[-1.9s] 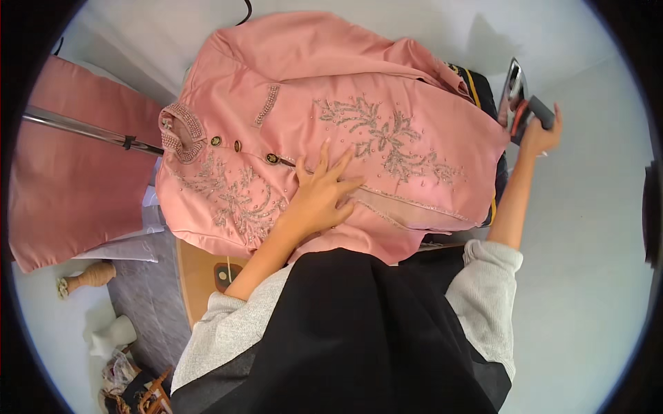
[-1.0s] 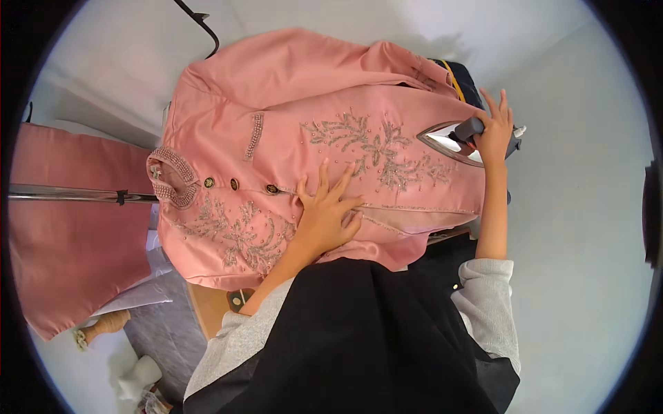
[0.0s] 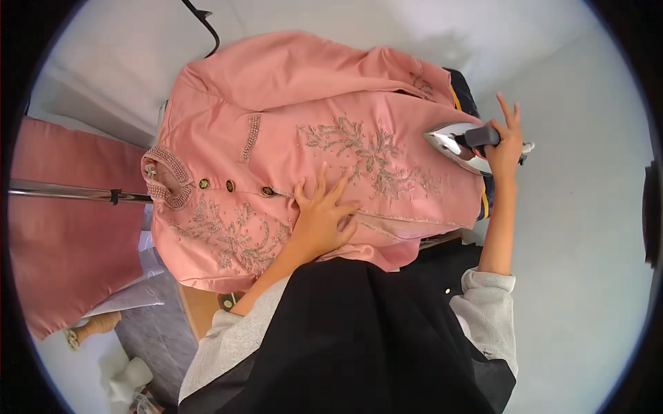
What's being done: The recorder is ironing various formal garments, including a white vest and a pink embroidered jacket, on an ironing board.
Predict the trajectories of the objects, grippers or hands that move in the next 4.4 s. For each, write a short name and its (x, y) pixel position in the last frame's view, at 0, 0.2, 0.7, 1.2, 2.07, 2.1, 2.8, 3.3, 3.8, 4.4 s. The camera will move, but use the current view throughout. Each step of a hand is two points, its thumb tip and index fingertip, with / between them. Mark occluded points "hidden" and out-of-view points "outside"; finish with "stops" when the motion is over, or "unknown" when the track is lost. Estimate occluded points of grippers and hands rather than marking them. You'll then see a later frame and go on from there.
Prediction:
grey and chrome clothes iron: (471, 145) (417, 177) (454, 173) (402, 125) (471, 137) (472, 138) (472, 182) (460, 204) (441, 213) (299, 164)
left hand: (352, 222)/(358, 206) (352, 220)/(354, 207) (354, 215)/(351, 211) (354, 216)/(352, 212) (353, 216)/(351, 212) (353, 216)/(351, 212) (328, 217)/(338, 201) (324, 213)/(330, 199) (305, 213)/(308, 193) (251, 202)/(239, 187)
right hand: (491, 135)/(487, 126) (444, 168)/(441, 154) (473, 164)/(468, 150) (417, 104)/(417, 91) (487, 130)/(480, 118) (491, 129)/(484, 117) (497, 173)/(488, 156) (474, 197)/(473, 188) (460, 201)/(458, 190) (303, 135)/(295, 112)

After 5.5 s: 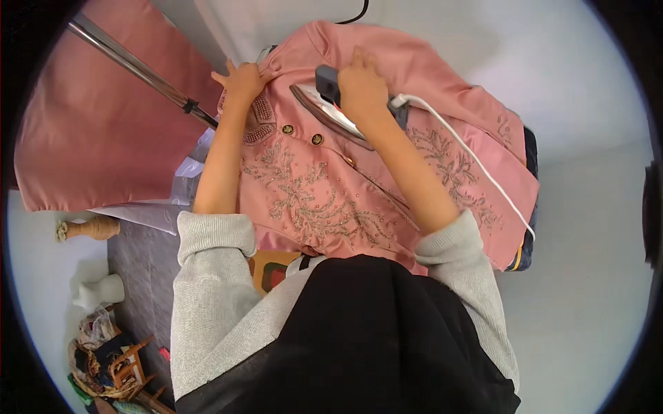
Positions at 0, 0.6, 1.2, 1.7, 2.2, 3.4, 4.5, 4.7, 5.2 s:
grey and chrome clothes iron: (340, 108) (381, 125) (412, 125) (435, 133) (434, 174) (555, 144) (555, 156) stops
pink embroidered jacket: (373, 152) (373, 152) (373, 152) (373, 152) (373, 152) (373, 152) (373, 152) (373, 152) (384, 179)
left hand: (274, 75)/(254, 74) (269, 77)/(252, 61) (305, 162)/(322, 146) (307, 167)/(319, 151) (307, 168)/(318, 152) (302, 168)/(316, 151) (315, 162)/(323, 143) (315, 159)/(324, 143) (314, 153)/(313, 143)
right hand: (348, 88)/(348, 76) (399, 112)/(393, 102) (426, 111)/(424, 93) (454, 120)/(452, 100) (459, 163)/(451, 137) (558, 155)/(567, 160) (479, 275)/(501, 273) (454, 270)/(478, 262) (448, 278)/(469, 269)

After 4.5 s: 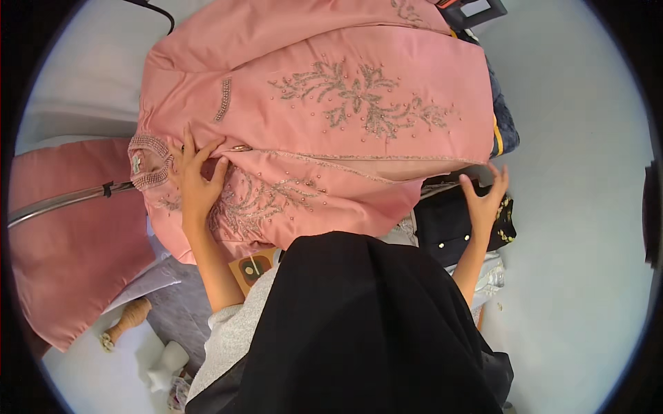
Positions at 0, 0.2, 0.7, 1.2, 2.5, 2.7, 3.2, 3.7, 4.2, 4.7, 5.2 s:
pink embroidered jacket: (308, 127) (308, 127) (306, 130) (307, 131) (292, 103) (301, 110) (308, 119) (305, 116) (309, 109) (306, 102) (303, 104)
left hand: (223, 160)/(220, 139) (223, 157)/(221, 138) (219, 153)/(213, 144) (211, 151)/(211, 142) (282, 200)/(271, 161) (266, 215)/(264, 198) (254, 173)/(234, 157) (268, 79)/(283, 34) (243, 20)/(248, 15) (239, 55)/(243, 32) (242, 109)/(242, 81)
right hand: (463, 176)/(488, 164) (435, 180)/(460, 160) (433, 192)/(452, 172) (471, 172)/(480, 165) (483, 131)/(462, 103) (491, 168)/(475, 144) (468, 141)/(470, 120) (450, 82)/(440, 62) (432, 11)/(426, 8) (447, 55)/(447, 34) (464, 65)/(473, 66)

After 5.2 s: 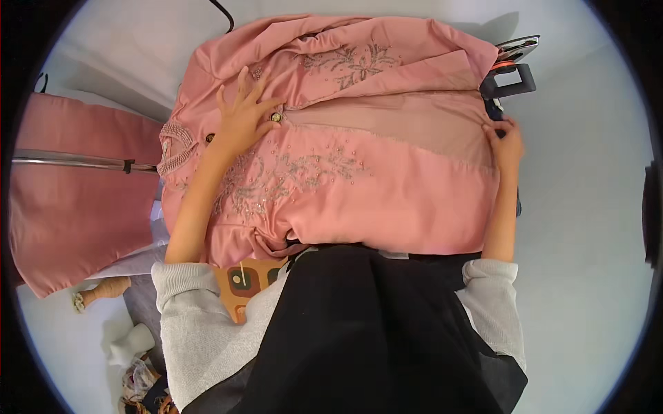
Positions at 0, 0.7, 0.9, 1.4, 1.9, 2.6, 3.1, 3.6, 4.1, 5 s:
grey and chrome clothes iron: (510, 65) (510, 65) (510, 65) (510, 65) (510, 65) (510, 65) (510, 65) (510, 65) (510, 65) (527, 108)
left hand: (273, 125)/(280, 99) (200, 159)/(186, 143) (198, 149)/(181, 143) (194, 152)/(177, 143) (190, 146)/(164, 137) (266, 239)/(284, 206) (303, 243)/(317, 204) (332, 230)/(353, 205) (346, 247)/(359, 209) (313, 234)/(321, 212)
right hand: (484, 126)/(492, 128) (483, 160)/(491, 149) (484, 145)/(492, 141) (479, 104)/(488, 104) (465, 111)/(473, 95) (491, 207)/(478, 185) (504, 227)/(497, 188) (512, 214)/(503, 186) (478, 204)/(497, 168) (553, 112)/(557, 110)

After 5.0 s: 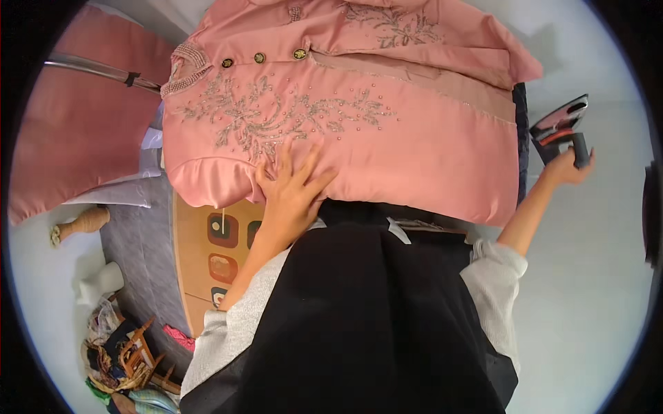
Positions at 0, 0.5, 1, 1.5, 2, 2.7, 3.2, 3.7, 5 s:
grey and chrome clothes iron: (560, 130) (441, 182) (487, 182) (439, 179) (425, 174) (465, 158) (463, 152) (479, 148) (275, 103)
left hand: (317, 192)/(333, 171) (316, 191)/(333, 172) (308, 196)/(329, 179) (303, 195)/(313, 175) (302, 196)/(317, 185) (305, 200)/(317, 185) (309, 201)/(316, 186) (294, 196)/(295, 172) (298, 184)/(309, 171)
right hand: (575, 145)/(579, 145) (449, 176)/(444, 175) (492, 182)/(498, 176) (447, 175)/(444, 173) (437, 174)/(435, 168) (473, 167)/(475, 151) (478, 154)/(474, 139) (514, 149)/(500, 126) (278, 78)/(264, 59)

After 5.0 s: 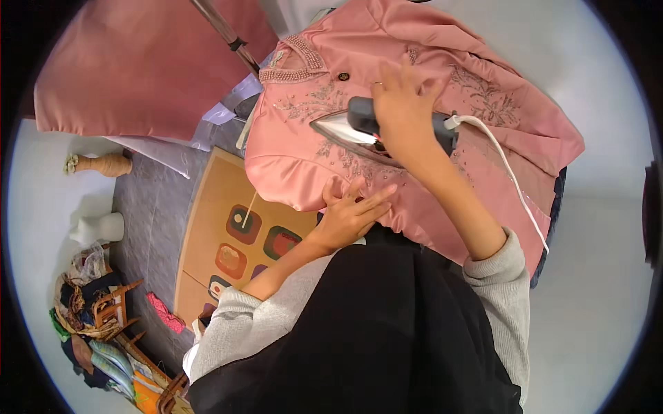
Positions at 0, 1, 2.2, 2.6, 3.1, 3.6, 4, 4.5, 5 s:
grey and chrome clothes iron: (375, 130) (506, 239) (586, 178) (582, 167) stops
pink embroidered jacket: (406, 124) (406, 124) (406, 124) (406, 124) (406, 124) (417, 133) (417, 134) (418, 134) (421, 115)
left hand: (372, 210)/(387, 202) (367, 214)/(375, 205) (369, 213)/(366, 207) (376, 222)/(369, 205) (370, 210)/(387, 199) (366, 205)/(389, 196) (371, 210)/(389, 196) (372, 203)/(396, 190) (377, 194)/(398, 163)
right hand: (389, 110)/(382, 87) (510, 251)/(514, 237) (584, 193)/(592, 207) (578, 180)/(588, 192) (574, 191)/(593, 214) (514, 149)/(513, 127) (523, 185)/(526, 176) (429, 258)/(455, 204) (498, 185)/(511, 164)

